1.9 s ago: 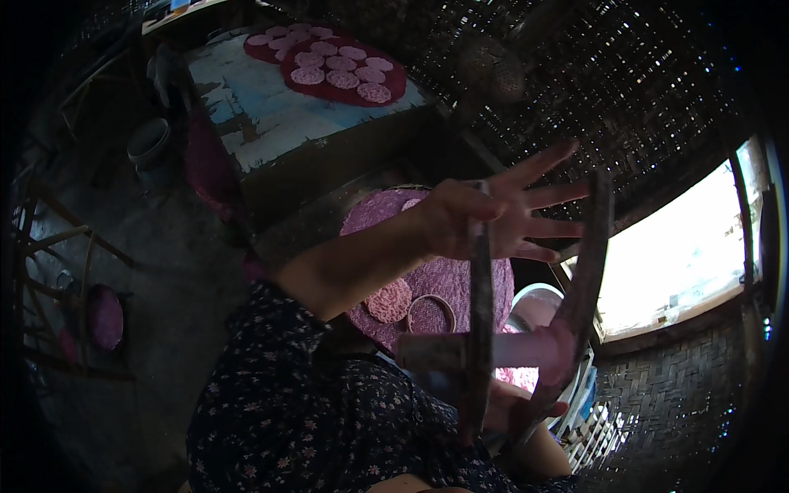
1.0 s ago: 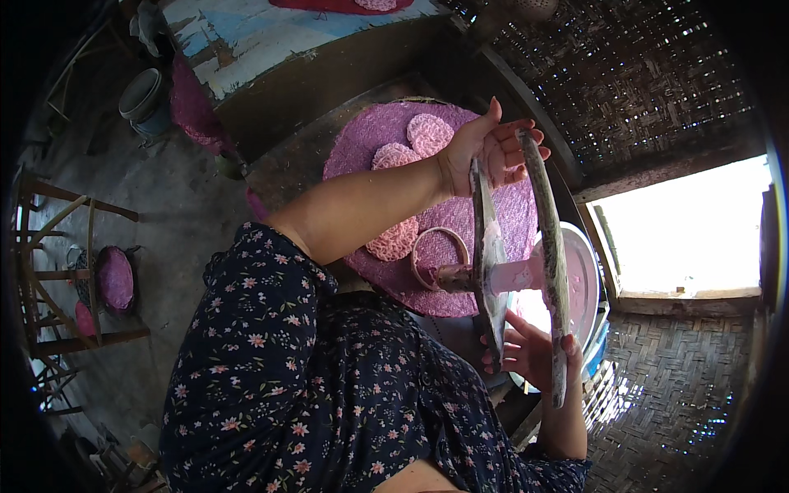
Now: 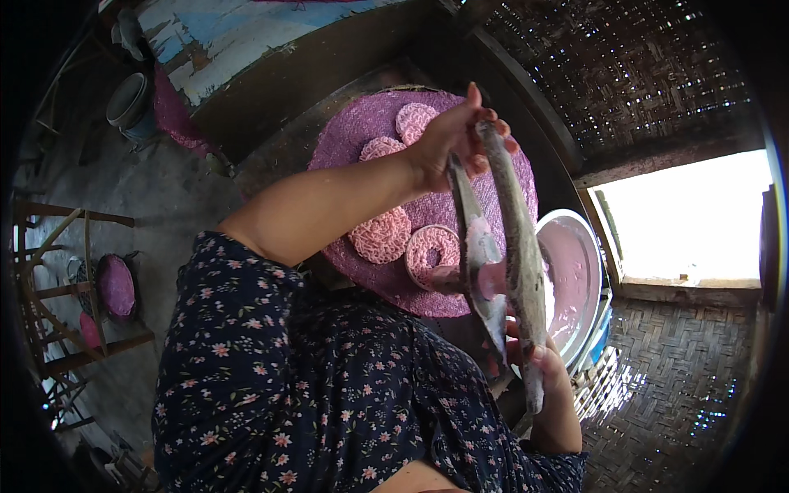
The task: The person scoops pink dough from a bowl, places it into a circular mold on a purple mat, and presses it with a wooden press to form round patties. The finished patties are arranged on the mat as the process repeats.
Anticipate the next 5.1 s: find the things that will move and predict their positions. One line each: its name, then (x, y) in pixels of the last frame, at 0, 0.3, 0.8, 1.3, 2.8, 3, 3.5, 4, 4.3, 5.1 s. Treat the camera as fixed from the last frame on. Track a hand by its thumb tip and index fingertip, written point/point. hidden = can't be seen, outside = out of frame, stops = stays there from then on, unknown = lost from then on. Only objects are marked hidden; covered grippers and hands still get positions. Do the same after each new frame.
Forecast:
wooden press plunger with handlebar: (521, 265) (512, 251) (577, 226) (206, 184) (229, 183) (229, 182) (240, 186) (276, 190) (482, 171) (525, 189)
wooden press handle with metal barrel: (478, 271) (470, 250) (533, 226) (273, 197) (301, 217) (301, 218) (312, 209) (336, 241) (422, 158) (492, 196)
circular ring mold: (435, 258) (435, 258) (435, 258) (435, 258) (434, 257) (432, 259) (445, 193) stops
left hand: (469, 82)/(489, 118) (455, 56)/(471, 94) (504, 184)/(528, 156) (289, 116)/(329, 135) (316, 205)/(325, 177) (322, 201)/(320, 185) (324, 203)/(319, 189) (329, 205)/(334, 172) (431, 187)/(427, 129) (433, 34)/(490, 49)
right hand: (534, 353)/(502, 313) (522, 339)/(500, 283) (561, 343)/(534, 279) (387, 337)/(403, 264) (465, 262)/(469, 263) (466, 262)/(471, 263) (480, 200)/(480, 199) (471, 203)/(481, 202) (525, 239)/(448, 225) (557, 218)/(515, 251)

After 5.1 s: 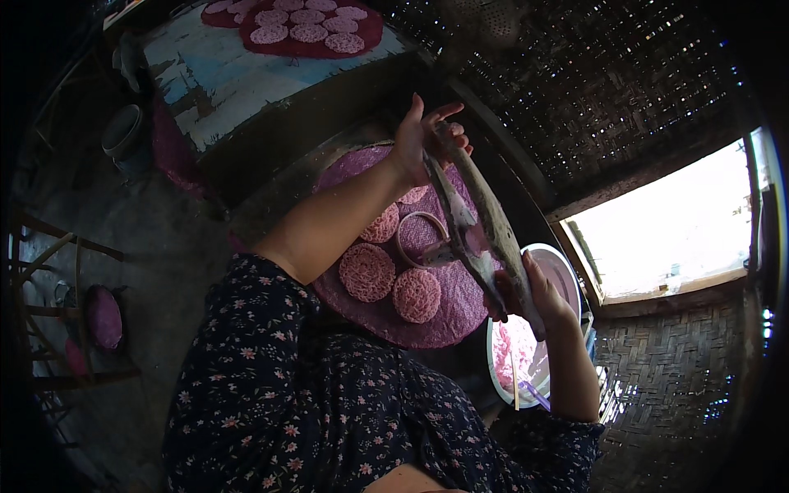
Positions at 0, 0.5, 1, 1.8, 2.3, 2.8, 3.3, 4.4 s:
wooden press plunger with handlebar: (496, 228) (476, 205) (465, 227) (499, 203) (277, 206) (191, 209) (199, 211) (584, 388)
wooden press handle with metal barrel: (466, 237) (450, 215) (444, 235) (469, 210) (318, 233) (230, 209) (245, 214) (459, 278)
circular ring mold: (422, 239) (422, 239) (422, 239) (422, 239) (417, 239) (419, 234) (451, 206) (465, 218)
left hand: (412, 92)/(461, 104) (394, 70)/(441, 82) (392, 82)/(441, 104) (443, 125)/(479, 124) (322, 167)/(310, 130) (221, 154)/(221, 147) (238, 193)/(258, 189) (450, 299)/(463, 260)
right hand: (527, 250)/(491, 284) (512, 224)/(484, 261) (502, 253)/(480, 290) (500, 284)/(488, 256) (448, 237)/(451, 239) (449, 237)/(449, 238) (479, 213)/(479, 214) (596, 359)/(644, 312)

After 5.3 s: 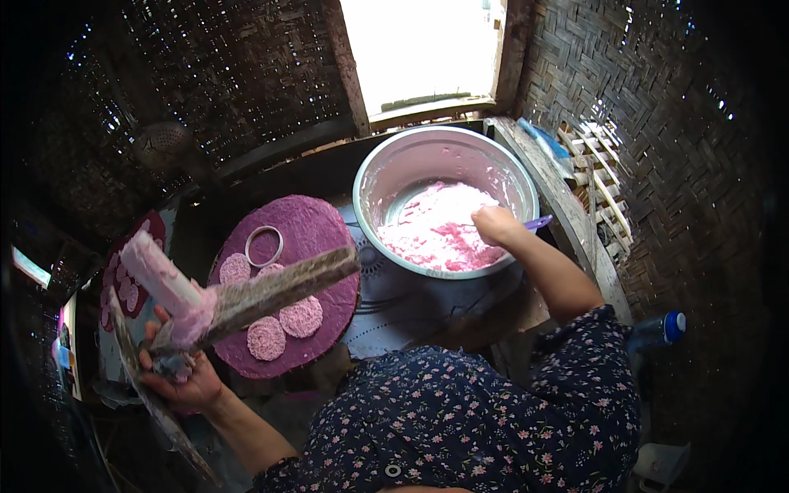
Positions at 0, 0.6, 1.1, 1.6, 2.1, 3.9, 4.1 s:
wooden press plunger with handlebar: (216, 314) (198, 364) (211, 341) (269, 327) (265, 351) (392, 267) (402, 275)
wooden press handle with metal barrel: (142, 388) (140, 408) (137, 388) (165, 376) (166, 403) (367, 201) (382, 203)
flat wooden spatula: (488, 226) (474, 219) (459, 226) (460, 225) (460, 227) (472, 163) (461, 163)
left hand: (144, 380)/(147, 362) (150, 423)/(145, 398) (143, 396)/(148, 376) (190, 366)/(174, 344) (197, 394)/(168, 356) (379, 206)/(375, 189) (387, 213)/(380, 195)
right hand: (483, 225)/(483, 226) (468, 209)/(471, 212) (458, 225)/(457, 226) (492, 218)/(483, 218) (471, 229)/(472, 228) (505, 162)/(501, 146) (511, 156)/(511, 137)

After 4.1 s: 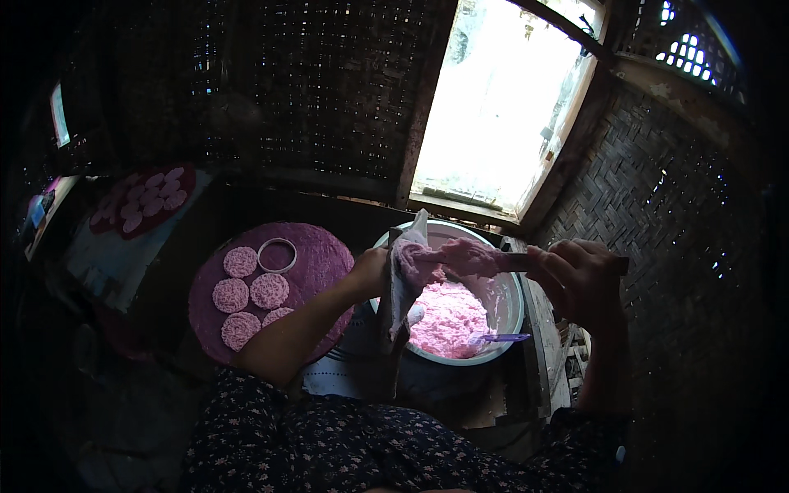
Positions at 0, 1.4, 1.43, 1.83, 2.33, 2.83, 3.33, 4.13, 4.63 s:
wooden press plunger with handlebar: (394, 335) (387, 339) (385, 338) (397, 311) (409, 312) (415, 326) (402, 323) (380, 297) (321, 231)
wooden press handle with metal barrel: (404, 269) (412, 273) (410, 274) (372, 244) (394, 244) (422, 260) (412, 255) (294, 215) (262, 245)
flat wooden spatula: (508, 261) (486, 260) (486, 261) (494, 243) (481, 268) (469, 251) (475, 257) (470, 338) (470, 338)
left hand: (405, 279)/(404, 261) (406, 285)/(405, 266) (404, 285)/(404, 266) (384, 254)/(391, 229) (399, 247)/(402, 237) (422, 261)/(418, 248) (404, 230)/(421, 233) (324, 224)/(328, 197) (277, 266)/(268, 234)
right hand: (535, 269)/(541, 255) (478, 270)/(487, 262) (468, 274)/(475, 265) (510, 259)/(517, 247) (497, 292)/(502, 285) (478, 284)/(484, 278) (487, 284)/(494, 278) (437, 286)/(339, 298) (306, 267)/(327, 169)

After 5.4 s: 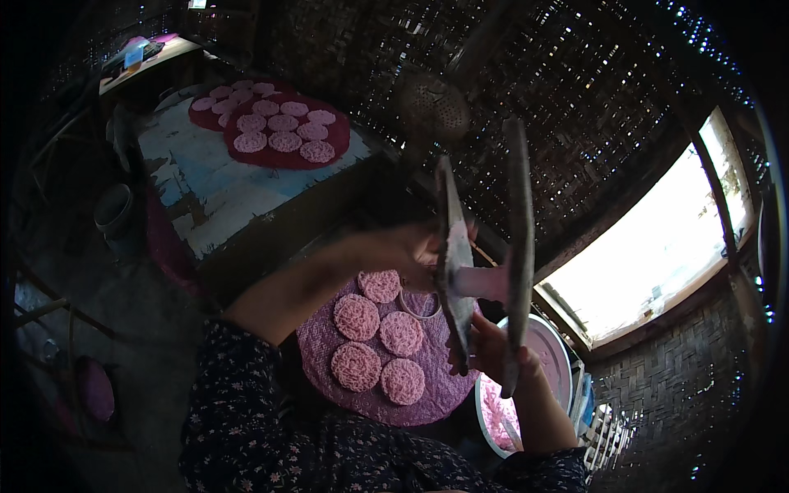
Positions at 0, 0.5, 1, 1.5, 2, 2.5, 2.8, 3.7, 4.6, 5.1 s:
wooden press plunger with handlebar: (514, 281) (521, 269) (474, 268) (472, 254) (452, 262) (509, 248) (448, 239) (156, 326) (156, 295) (175, 312)
wooden press handle with metal barrel: (454, 271) (468, 285) (441, 287) (446, 271) (430, 275) (480, 252) (414, 238) (198, 335) (200, 318) (217, 326)
circular ring mold: (420, 297) (420, 297) (420, 297) (420, 297) (420, 297) (420, 297) (420, 297) (447, 314) (396, 392) (396, 392)
left hand: (446, 266)/(468, 215) (472, 177)/(488, 139) (388, 174)/(421, 175) (395, 165)/(422, 169) (380, 167)/(406, 175) (437, 195)/(464, 199) (421, 249)/(415, 226) (197, 280)/(189, 308) (218, 280)/(197, 307) (214, 298)/(209, 321)
right hand: (528, 353)/(461, 314) (558, 299)/(485, 321) (506, 298)/(466, 315) (502, 289)/(479, 298) (482, 297)/(465, 299) (523, 291)/(496, 287) (477, 276)/(452, 276) (469, 315)/(473, 316) (476, 355)/(471, 356) (465, 375)/(464, 377)

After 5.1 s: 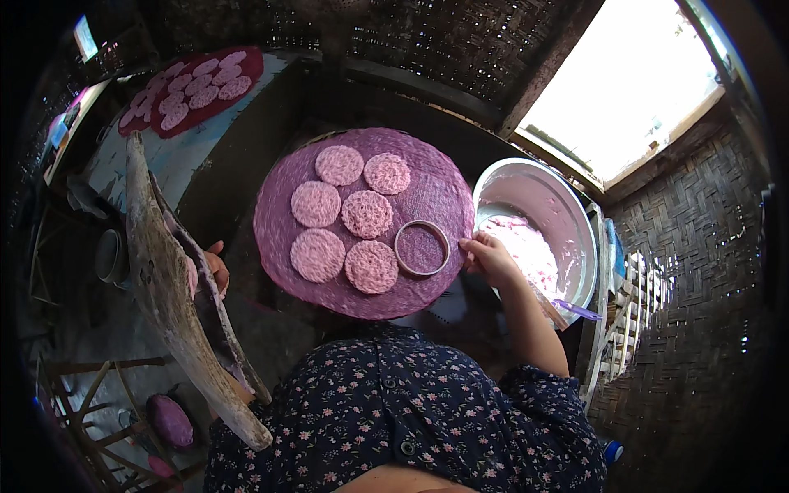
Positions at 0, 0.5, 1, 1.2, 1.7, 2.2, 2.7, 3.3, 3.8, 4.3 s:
wooden press plunger with handlebar: (164, 293) (247, 270) (426, 225) (419, 220) (386, 226) (418, 235) (409, 188) (445, 147) (441, 167) (416, 168)
wooden press handle with metal barrel: (203, 286) (266, 274) (385, 251) (394, 249) (371, 254) (400, 258) (384, 218) (433, 189) (427, 205) (399, 210)
left hand: (192, 262)/(194, 285) (241, 255)/(244, 244) (260, 123)/(336, 100) (271, 127)/(330, 98) (255, 150)/(300, 128) (282, 157)/(331, 143) (225, 115)/(297, 99) (412, 195)/(439, 161) (409, 218)/(426, 188) (372, 224)/(412, 196)
right hand: (460, 240)/(462, 244) (433, 324)/(427, 332) (492, 253)/(444, 285) (483, 238)/(448, 278) (448, 241)/(440, 283) (475, 252)/(482, 287) (468, 237)/(451, 266) (424, 266)/(450, 219) (420, 243)/(435, 220) (558, 234)/(560, 235)

